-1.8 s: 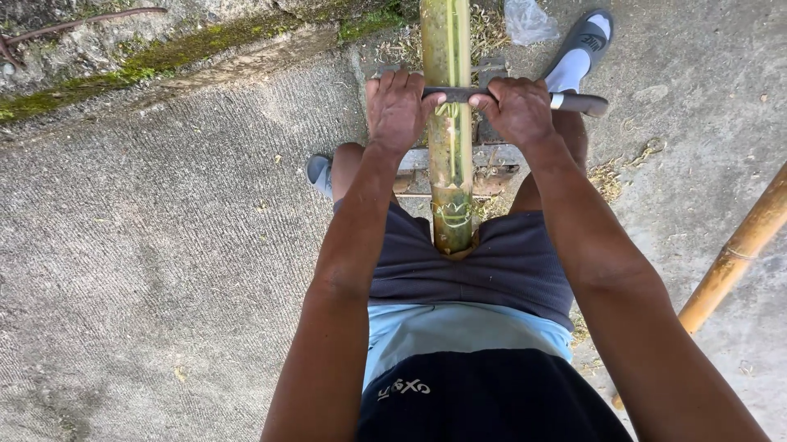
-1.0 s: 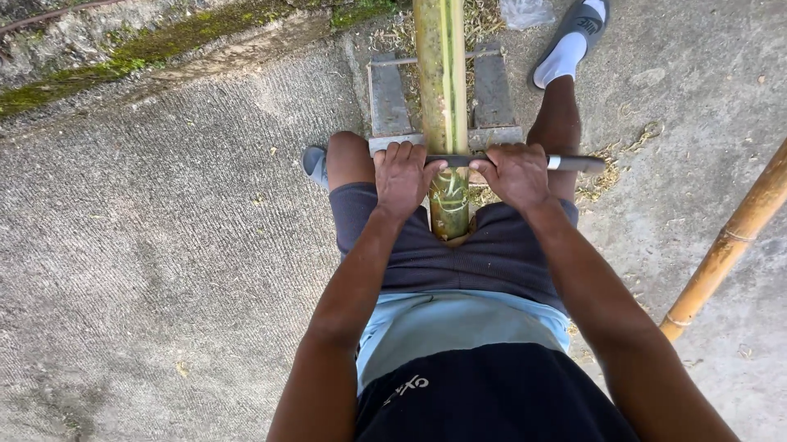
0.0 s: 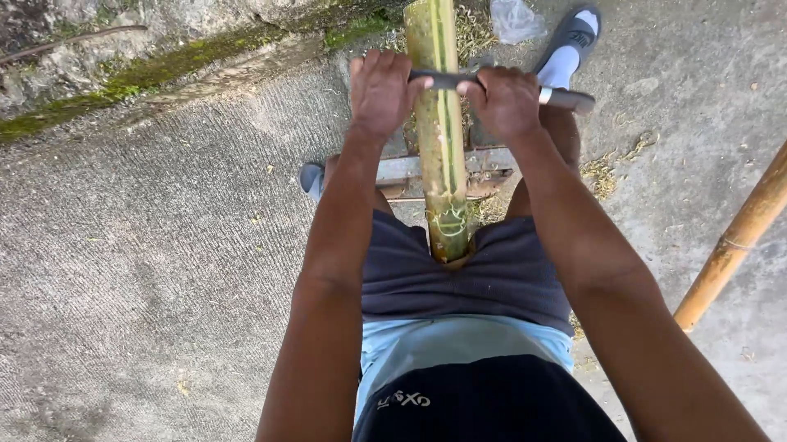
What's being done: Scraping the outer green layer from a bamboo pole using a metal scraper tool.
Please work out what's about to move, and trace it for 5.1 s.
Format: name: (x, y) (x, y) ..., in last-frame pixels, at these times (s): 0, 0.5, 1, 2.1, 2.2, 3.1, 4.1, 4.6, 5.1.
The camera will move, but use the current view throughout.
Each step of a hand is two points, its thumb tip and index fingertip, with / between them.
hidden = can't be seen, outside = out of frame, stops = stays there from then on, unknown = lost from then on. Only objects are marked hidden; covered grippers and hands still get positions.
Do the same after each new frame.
metal scraper blade with dark handle: (473, 83) (473, 61) (474, 37) (480, 172) (477, 192) (479, 174) (478, 205) (485, 232) (476, 222)

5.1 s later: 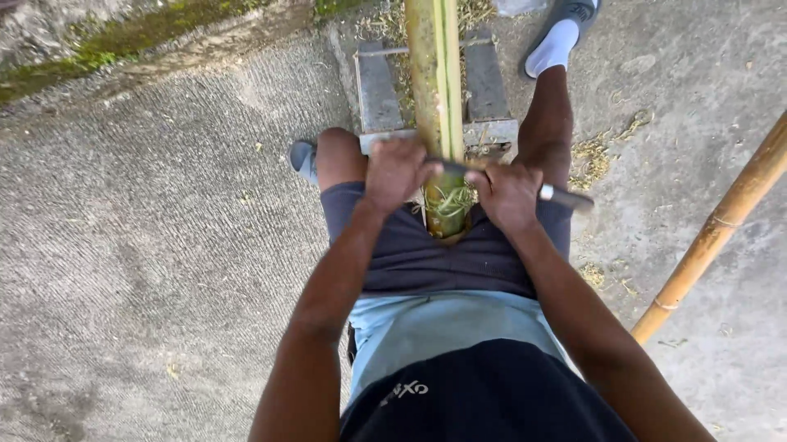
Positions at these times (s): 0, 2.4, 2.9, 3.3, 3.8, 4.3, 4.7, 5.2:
metal scraper blade with dark handle: (477, 176) outside (481, 2) (485, 61) (492, 122) (495, 99) (488, 119) (488, 150)
left hand: (440, 164)/(421, 150) outside outside (456, 64)/(429, 51) (457, 127)/(436, 116) (453, 109)/(431, 104) (456, 121)/(434, 106) (457, 144)/(437, 133)
right hand: (469, 172)/(484, 172) outside (470, 11)/(490, 13) (475, 68)/(495, 73) (482, 126)/(500, 126) (482, 112)/(504, 117) (485, 129)/(499, 132) (482, 148)/(493, 145)

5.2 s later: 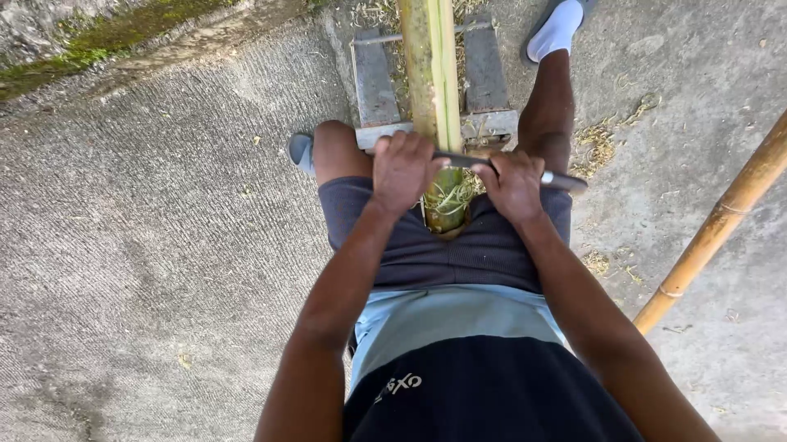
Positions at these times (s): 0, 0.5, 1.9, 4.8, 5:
metal scraper blade with dark handle: (477, 163) (478, 164) (477, 139) (461, 6) (466, 44)
left hand: (445, 159)/(425, 148) (448, 162)/(429, 150) (447, 129)/(434, 118) (422, 18)/outside (424, 48)/(393, 35)
right hand: (471, 161)/(483, 157) (471, 166)/(485, 163) (473, 146)/(489, 150) (454, 16)/(473, 7) (455, 50)/(484, 50)

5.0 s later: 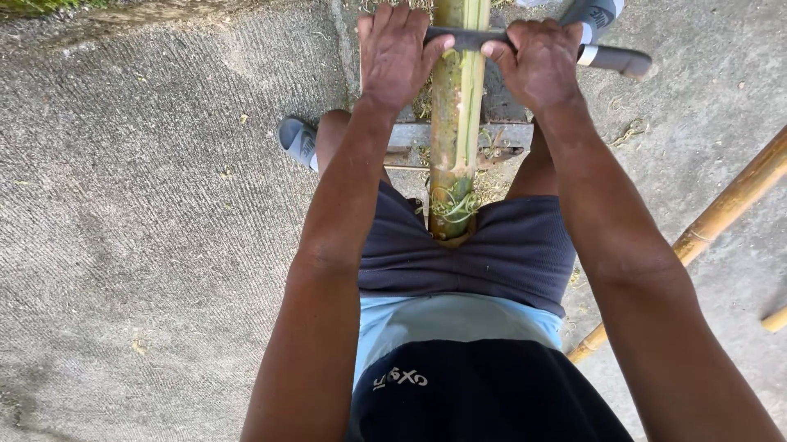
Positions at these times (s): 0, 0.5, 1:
metal scraper blade with dark handle: (499, 43) (497, 163) (502, 25)
left hand: (457, 42)/(424, 23) (456, 164)/(430, 153) (464, 27)/(441, 10)
right hand: (486, 48)/(513, 52) (483, 168)/(499, 164) (501, 28)/(525, 46)

